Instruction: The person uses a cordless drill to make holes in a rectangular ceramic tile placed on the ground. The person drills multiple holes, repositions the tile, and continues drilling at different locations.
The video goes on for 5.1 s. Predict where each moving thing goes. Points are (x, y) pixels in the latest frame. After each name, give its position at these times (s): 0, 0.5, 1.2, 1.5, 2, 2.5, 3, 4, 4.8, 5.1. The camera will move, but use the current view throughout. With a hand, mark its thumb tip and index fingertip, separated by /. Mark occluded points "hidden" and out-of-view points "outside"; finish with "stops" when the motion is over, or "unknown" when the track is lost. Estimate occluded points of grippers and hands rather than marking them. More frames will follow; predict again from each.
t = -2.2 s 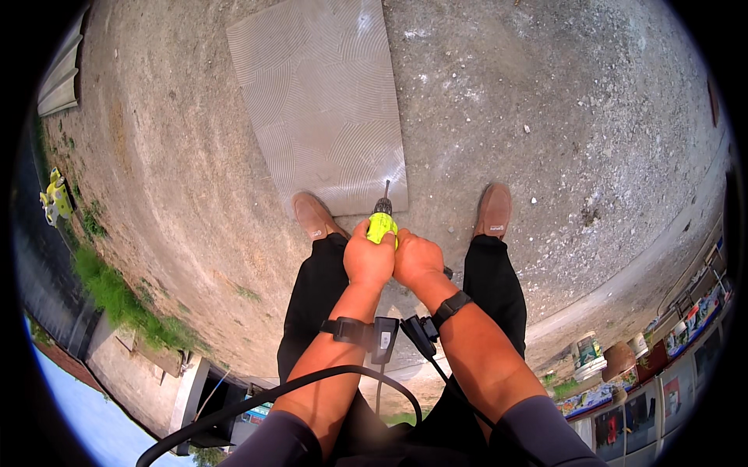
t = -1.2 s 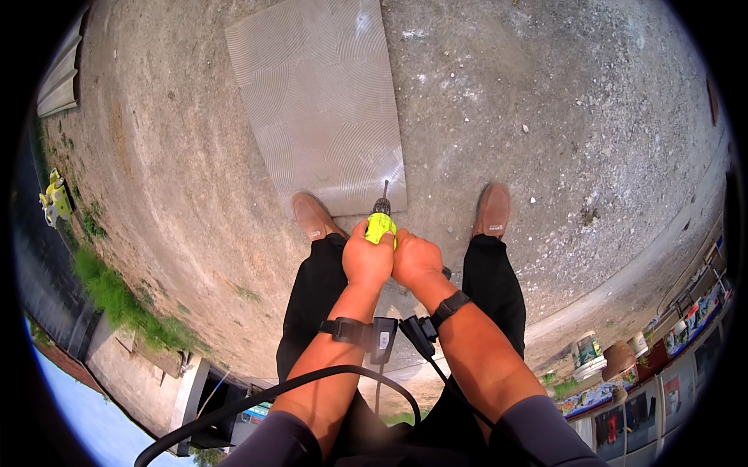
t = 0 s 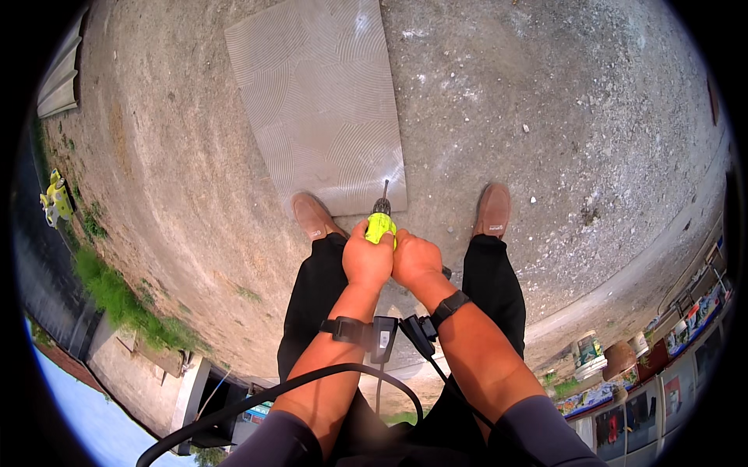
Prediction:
lime green cordless drill: (380, 226) (380, 226) (380, 226) (378, 226) (379, 230) (377, 276) (358, 310) (266, 247) (247, 228) (245, 228)
long rusty drill bit: (386, 189) (386, 189) (385, 189) (385, 189) (386, 190) (382, 215) (393, 206) (393, 206) (401, 204) (406, 206)

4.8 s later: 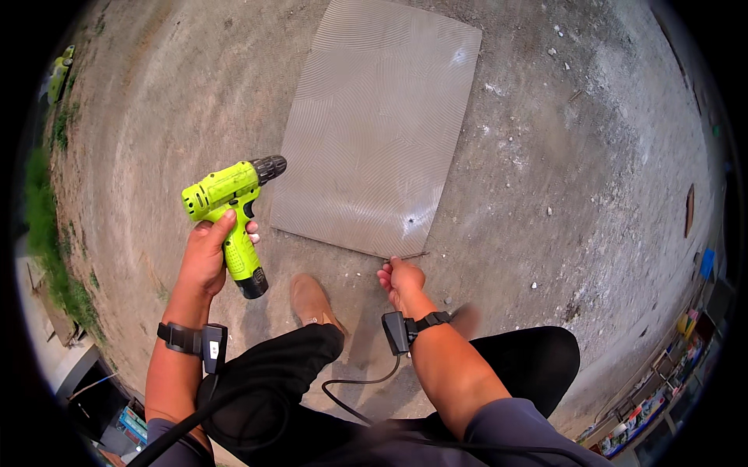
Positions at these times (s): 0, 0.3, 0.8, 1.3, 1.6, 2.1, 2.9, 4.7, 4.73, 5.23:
lime green cordless drill: (229, 196) (228, 193) (224, 183) (304, 250) (382, 265) (403, 262) (424, 261) (564, 296) (565, 295) (565, 289)
long rusty drill bit: (408, 257) (416, 258) (434, 229) (581, 175) (611, 200) (631, 219) (648, 228) (688, 235) (687, 233) (681, 223)
left hand: (232, 212)/(241, 205) (230, 209)/(240, 201) (229, 204)/(244, 190) (288, 296)/(336, 283) (359, 303)/(406, 296) (378, 294)/(427, 298) (394, 295)/(445, 297) (496, 283)/(524, 328) (501, 280)/(528, 326) (511, 280)/(526, 320)
right hand: (392, 256)/(389, 262) (400, 268)/(398, 269) (431, 228)/(425, 227) (531, 194)/(519, 168) (552, 217)/(543, 189) (565, 233)/(559, 212) (581, 238)/(577, 225) (614, 326)/(653, 234) (615, 319)/(652, 232) (625, 294)/(635, 225)

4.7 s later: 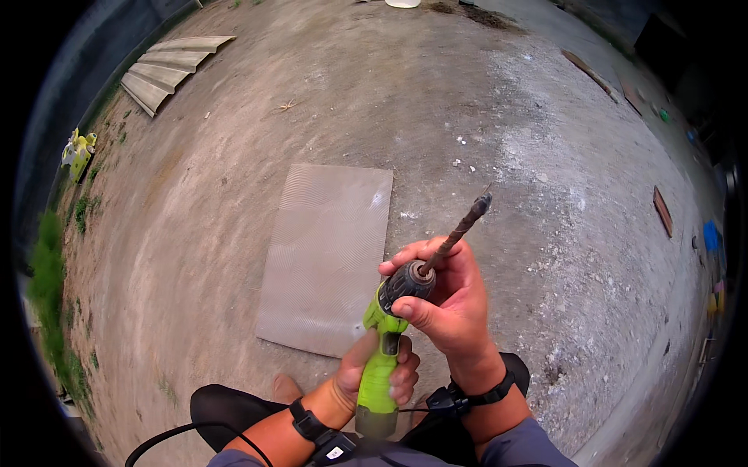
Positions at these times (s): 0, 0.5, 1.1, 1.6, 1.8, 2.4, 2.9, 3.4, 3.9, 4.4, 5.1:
lime green cordless drill: (388, 318) (397, 318) (395, 315) (385, 311) (379, 311) (365, 304) (380, 313) (373, 309) (330, 294) (149, 294) (152, 297)
long rusty drill bit: (453, 237) (458, 234) (460, 238) (461, 239) (454, 238) (453, 225) (457, 241) (460, 242) (394, 204) (161, 177) (163, 183)
left hand: (365, 326)/(400, 358) (375, 327)/(407, 358) (373, 327)/(408, 354) (365, 324)/(401, 350) (361, 324)/(396, 348) (355, 318)/(389, 335) (366, 327)/(397, 349) (363, 324)/(394, 345) (317, 306)/(351, 325) (139, 307)/(170, 314) unknown
right hand: (392, 310)/(416, 254) (419, 301)/(412, 257) (412, 305)/(417, 250) (403, 296)/(406, 249) (399, 298)/(398, 250) (399, 273)/(388, 244) (394, 274)/(393, 270) (398, 267)/(394, 267) (411, 259)/(394, 243) (373, 323)/(377, 325) (372, 330)/(376, 331)

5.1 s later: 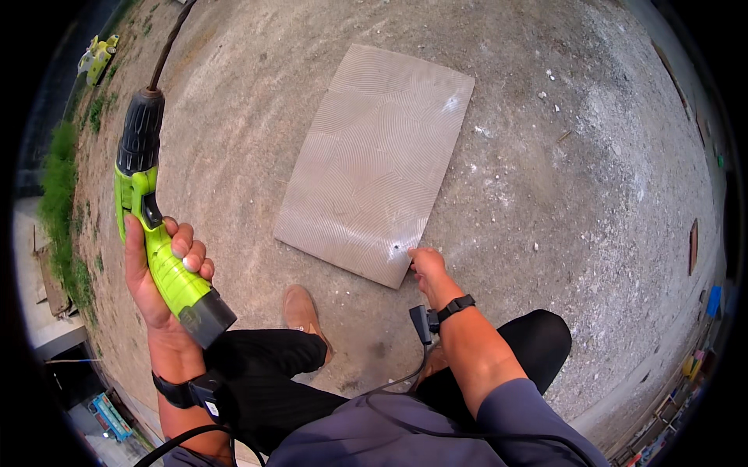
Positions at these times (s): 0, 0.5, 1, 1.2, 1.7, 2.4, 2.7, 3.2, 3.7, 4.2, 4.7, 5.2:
lime green cordless drill: (138, 201) (141, 205) (157, 203) (163, 199) (201, 181) (202, 170) (193, 179) (190, 180) (192, 177) (194, 175) (190, 175) (177, 175)
long rusty drill bit: (175, 33) (176, 39) (211, 15) (239, 11) (356, 65) (329, 87) (305, 82) (289, 79) (297, 77) (307, 72) (310, 74) (300, 60)
rectangular gray ceramic tile: (374, 160) (371, 161) (402, 145) (411, 127) (376, 116) (335, 123) (329, 131) (325, 135) (325, 130) (336, 118) (336, 105) (343, 106)
right hand: (406, 249)/(410, 251) (399, 245)/(400, 251) (458, 214)/(456, 219) (484, 172)/(494, 189) (434, 179)/(451, 185) (367, 286)/(371, 239) (358, 289)/(364, 244) (351, 290)/(362, 238) (356, 290)/(365, 215) (368, 294)/(375, 215) (380, 290)/(400, 201) (390, 276)/(402, 252)

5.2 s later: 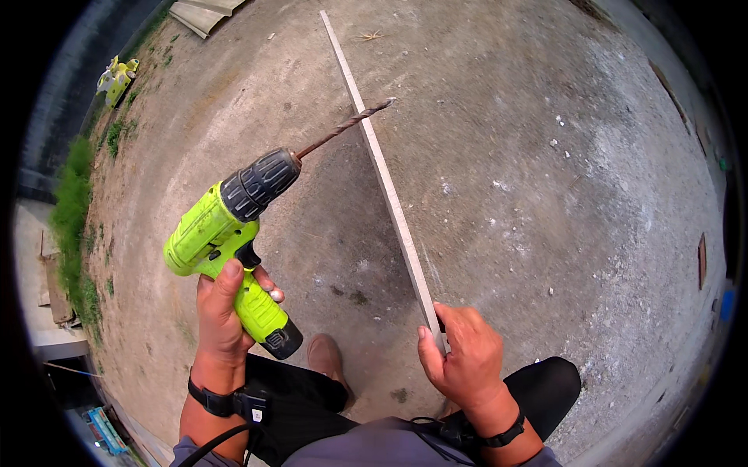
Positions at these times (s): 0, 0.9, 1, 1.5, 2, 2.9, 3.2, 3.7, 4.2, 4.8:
lime green cordless drill: (220, 231) (351, 274) (354, 273) (364, 280) stops
long rusty drill bit: (344, 126) (470, 253) (471, 252) (476, 254) stops
rectangular gray ceramic tile: (382, 173) (441, 178) stops
left hand: (233, 261)/(247, 246) (361, 316)/(355, 278) (365, 317)/(360, 277) (376, 323)/(376, 277) (381, 316)/(382, 287) stops
right hand: (425, 331)/(438, 310) (516, 285)/(516, 284) (517, 283)/(517, 283) (516, 284)/(516, 282) stops

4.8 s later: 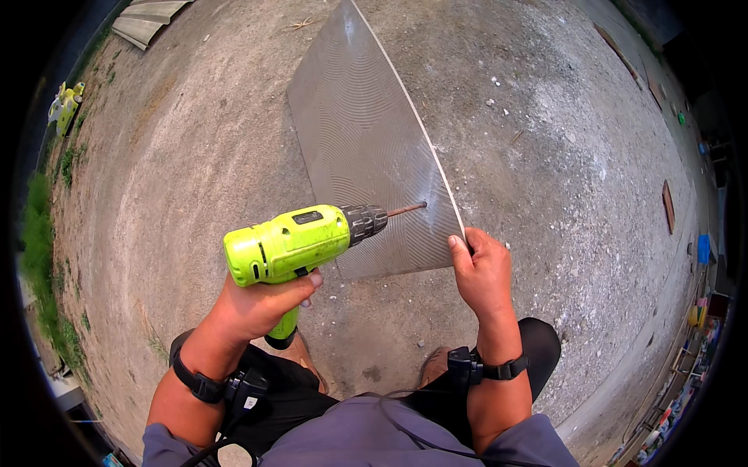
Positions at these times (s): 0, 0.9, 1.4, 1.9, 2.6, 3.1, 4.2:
lime green cordless drill: (298, 245) (299, 243) (299, 242) (301, 242) (294, 241) (311, 241) (201, 233)
long rusty drill bit: (406, 209) (406, 209) (408, 209) (410, 209) (400, 205) (411, 208) (298, 178)
rectangular gray ceramic tile: (368, 145) (368, 145) (368, 145) (369, 146) (372, 149) (370, 150) (333, 141)
left hand: (318, 282)/(318, 253) (317, 280)/(317, 252) (318, 280)/(318, 252) (321, 281)/(321, 253) (310, 283)/(310, 243) (326, 282)/(327, 243) (220, 259)/(214, 226)
right hand: (455, 239)/(459, 237) (455, 239)/(459, 237) (455, 239)/(459, 237) (454, 240)/(458, 238) (466, 239)/(464, 238) (462, 240)/(462, 241) (400, 268)/(410, 258)

